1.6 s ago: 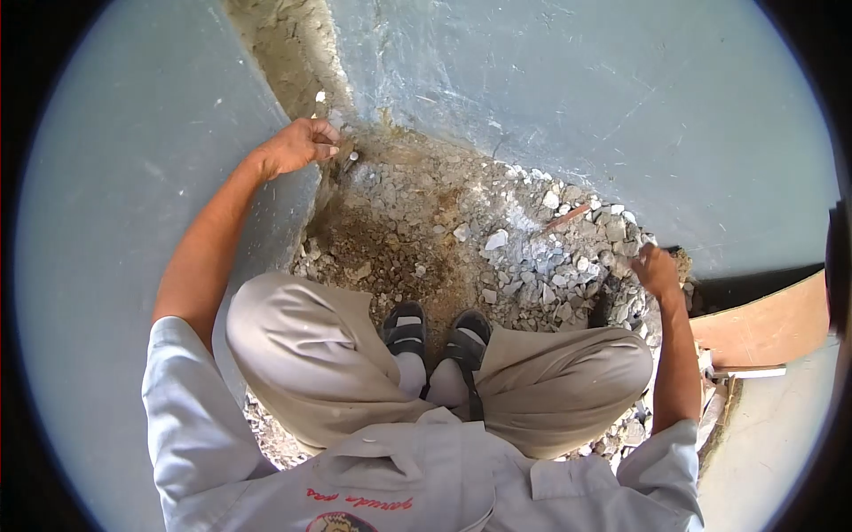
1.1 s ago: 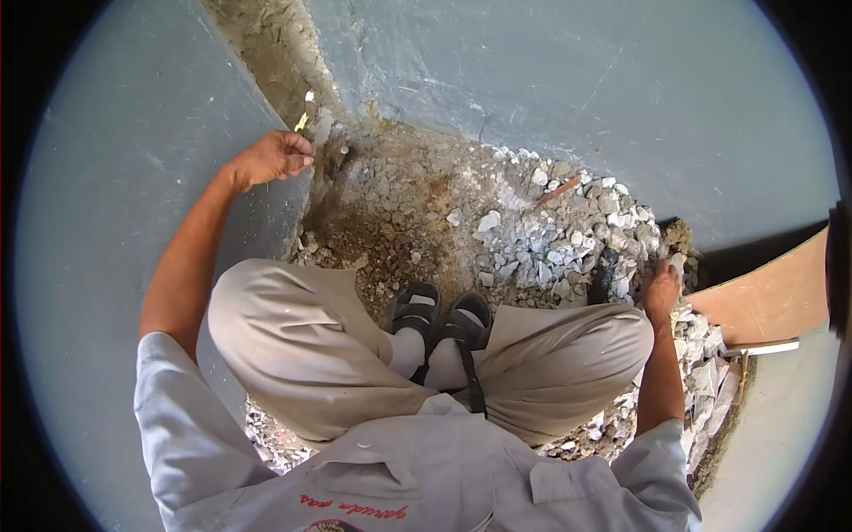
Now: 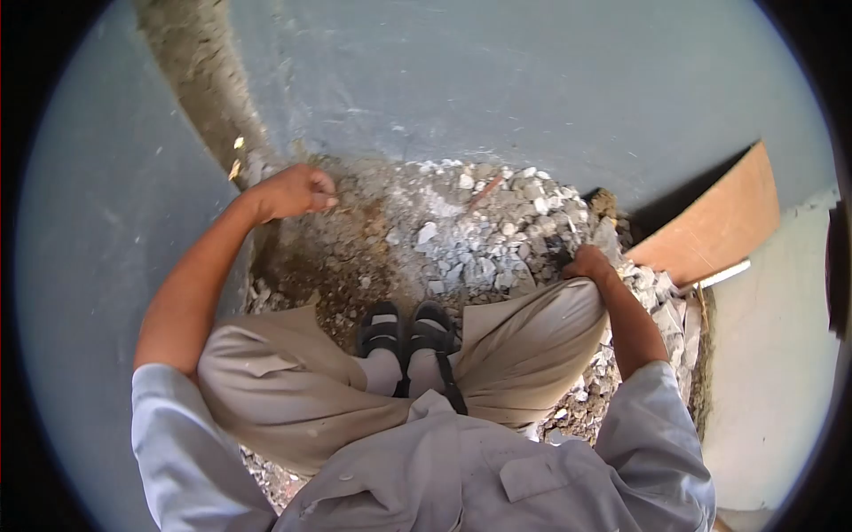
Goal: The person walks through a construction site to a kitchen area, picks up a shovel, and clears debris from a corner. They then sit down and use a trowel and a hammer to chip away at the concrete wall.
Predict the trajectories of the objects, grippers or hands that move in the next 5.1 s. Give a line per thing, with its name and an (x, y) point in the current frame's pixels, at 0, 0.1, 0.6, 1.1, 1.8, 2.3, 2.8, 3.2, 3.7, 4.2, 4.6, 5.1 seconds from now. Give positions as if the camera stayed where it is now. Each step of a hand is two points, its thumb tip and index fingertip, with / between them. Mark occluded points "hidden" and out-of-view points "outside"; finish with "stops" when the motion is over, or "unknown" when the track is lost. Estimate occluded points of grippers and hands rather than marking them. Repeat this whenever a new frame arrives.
metal trowel with wooden handle: (603, 242) (604, 234) (601, 257) (627, 240) (344, 180) (339, 177) (327, 229) (328, 221) (318, 188) (304, 181) (303, 180) (318, 170)
left hand: (332, 204)/(327, 200) (327, 207)/(322, 203) (310, 186)/(303, 188) (298, 186)/(290, 194) (279, 158)/(275, 162) (299, 170)/(295, 175) (294, 129)/(292, 130) (289, 69)/(291, 70) (237, 27)/(243, 33) (232, 25)/(234, 31) (258, 33)/(260, 38) (274, 27)/(277, 31)
right hand: (565, 270)/(581, 259) (581, 261)/(597, 258) (604, 311)/(594, 311) (618, 289)/(622, 295) (382, 190)/(383, 188) (374, 193)/(386, 191) (363, 231)/(372, 229) (351, 235)/(361, 231) (347, 220)/(350, 220) (331, 195)/(335, 198) (337, 196)/(342, 199) (355, 193)/(357, 194)

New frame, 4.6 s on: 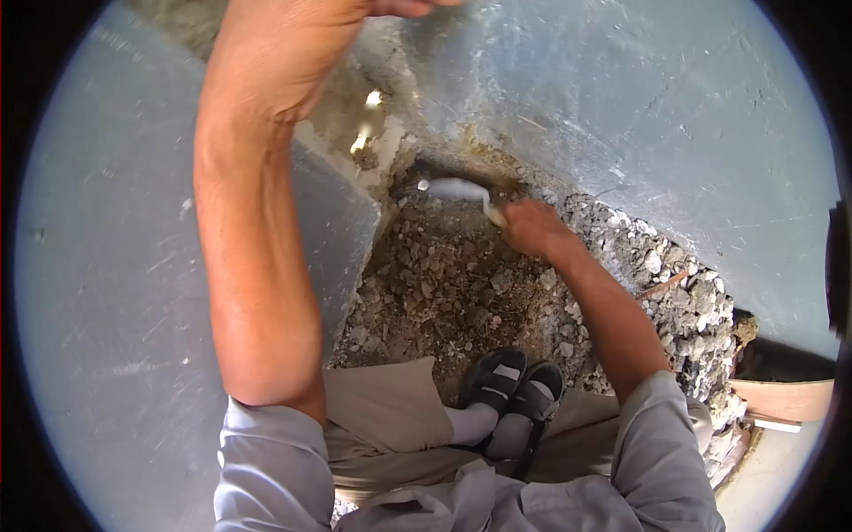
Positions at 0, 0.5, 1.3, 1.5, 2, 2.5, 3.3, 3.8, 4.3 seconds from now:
metal trowel with wooden handle: (466, 192) (488, 183) (488, 204) (497, 242) (494, 255) (466, 236) (455, 195) (455, 245) (447, 273)
left hand: outside outside outside outside outside outside outside outside outside/(506, 1)
right hand: (507, 230)/(510, 233) (530, 233)/(531, 231) (504, 257)/(511, 241) (522, 273)/(528, 262) (518, 283)/(528, 278) (502, 273)/(506, 258) (468, 240)/(472, 235) (486, 288)/(490, 273) (472, 323)/(471, 302)

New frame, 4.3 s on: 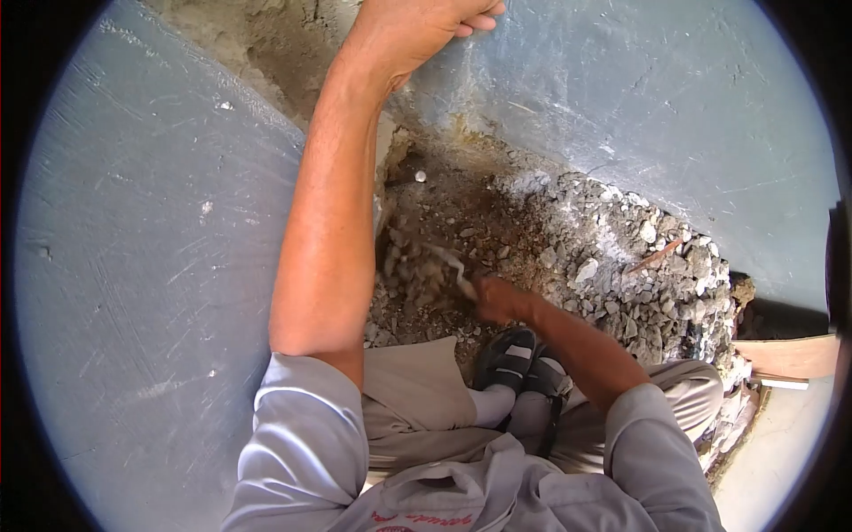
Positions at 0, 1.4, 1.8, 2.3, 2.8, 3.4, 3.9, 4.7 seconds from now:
metal trowel with wooden handle: (450, 261) (473, 222) (478, 310) (472, 310) (515, 187) (512, 185) (470, 221) (433, 260)
left hand: outside outside/(499, 14) (508, 32)/(505, 49) (487, 15)/(487, 34) outside/(461, 8) outside/(469, 16) (469, 9)/(473, 26) (466, 41)/(462, 53)
right hand: (480, 307)/(476, 287) (506, 287)/(512, 270) (520, 350)/(521, 338) (515, 347)/(518, 335) (528, 284)/(542, 268) (536, 259)/(549, 253) (495, 289)/(504, 281) (465, 305)/(468, 295)

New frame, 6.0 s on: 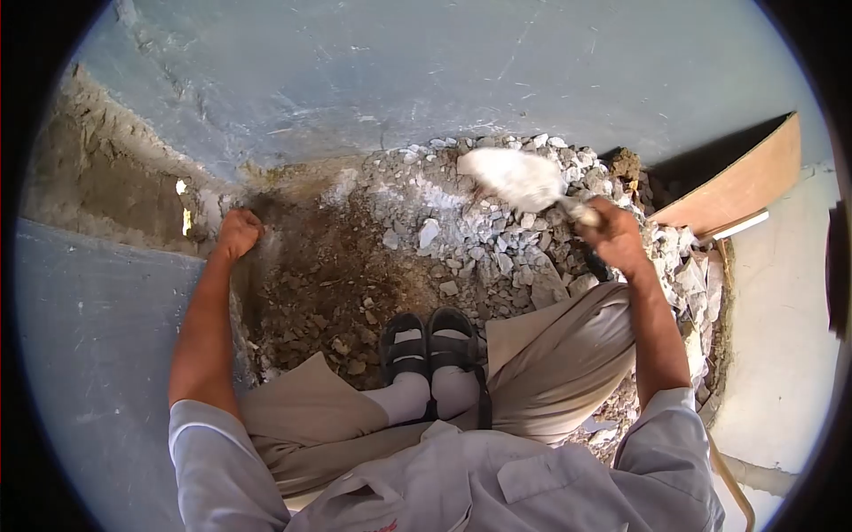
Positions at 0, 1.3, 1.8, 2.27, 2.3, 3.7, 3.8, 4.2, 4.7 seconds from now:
metal trowel with wooden handle: (527, 184) (615, 187) stops
hammer with black handle: (595, 262) (595, 262) (595, 262) (595, 262) (595, 262) hidden hidden hidden (512, 148)
left hand: (257, 229)/(258, 230) (266, 238)/(250, 235) (260, 215)/(254, 220) (245, 174)/(240, 180) (244, 173)/(239, 180) (256, 308)/(248, 291) (258, 306)/(250, 288) (258, 305)/(250, 289) (253, 239)/(266, 241)
right hand: (584, 227)/(583, 214) (594, 277)/(607, 266) (577, 262)/(596, 251) (596, 263)/(606, 248) (595, 261)/(606, 247) (592, 284)/(605, 272) (592, 280)/(605, 269) (593, 258)/(606, 250) (531, 196)/(532, 171)

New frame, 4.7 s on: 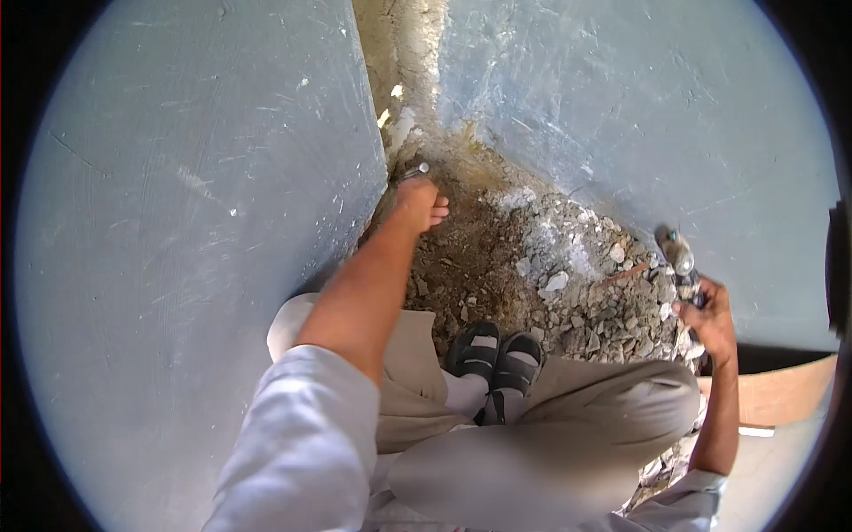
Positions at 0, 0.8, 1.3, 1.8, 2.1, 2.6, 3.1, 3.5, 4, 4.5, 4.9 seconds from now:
hammer with black handle: (683, 270) (428, 129) (438, 132) (458, 125) (470, 130) (480, 157) (484, 202) (504, 211) (526, 207) (463, 221) (514, 210)
thin steel chisel: (417, 172) (421, 172) (426, 175) (430, 178) (431, 182) (432, 193) (430, 206) (455, 203) (437, 201) (425, 192) (438, 208)
left hand: (438, 184)/(441, 194) (412, 164)/(420, 166) (416, 164)/(429, 170) (424, 168)/(428, 177) (426, 171)/(427, 182) (428, 181)/(430, 183) (426, 196)/(429, 195) (450, 204)/(453, 205) (425, 192)/(431, 191) (431, 194)/(440, 196) (440, 205)/(446, 204)
right hand: (675, 307)/(683, 291) (433, 152)/(453, 143) (436, 151)/(456, 142) (453, 140)/(468, 139) (464, 152)/(478, 152) (468, 178)/(480, 177) (485, 217)/(493, 223) (506, 229)/(514, 232) (503, 212)/(509, 208) (454, 233)/(459, 224) (495, 218)/(503, 213)

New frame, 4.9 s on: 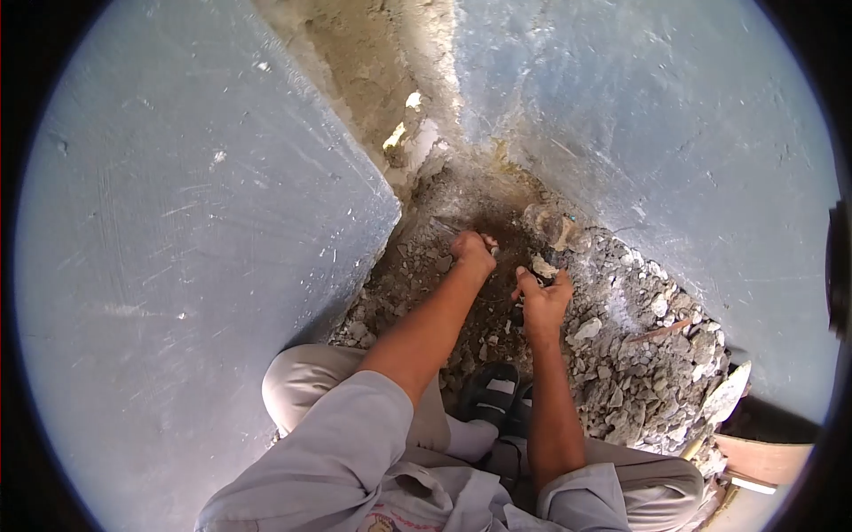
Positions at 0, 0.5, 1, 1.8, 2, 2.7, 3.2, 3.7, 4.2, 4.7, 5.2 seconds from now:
hammer with black handle: (549, 246) (559, 249) (560, 252) (500, 246) (622, 274) (489, 243) (544, 243) (541, 248) (531, 258) (509, 230) (496, 222)
thin steel chisel: (463, 235) (455, 224) (462, 225) (453, 218) (455, 216) (450, 220) (442, 224) (455, 227) (458, 210) (453, 199) (454, 197)
left hand: (466, 231)/(473, 231) (448, 215)/(459, 215) (449, 211)/(458, 210) (446, 206)/(455, 204) (443, 203)/(453, 200) (447, 206)/(455, 205) (449, 234)/(452, 240) (456, 227)/(468, 233) (441, 197)/(457, 191) (440, 189)/(457, 183) (439, 187)/(461, 181)
right hand: (522, 268)/(533, 260) (533, 264)/(543, 255) (515, 264)/(523, 256) (490, 274)/(496, 263) (531, 256)/(539, 243) (487, 276)/(495, 271) (522, 272)/(530, 266) (519, 271)/(528, 260) (496, 260)/(502, 253) (496, 242)/(502, 235) (494, 239)/(500, 234)

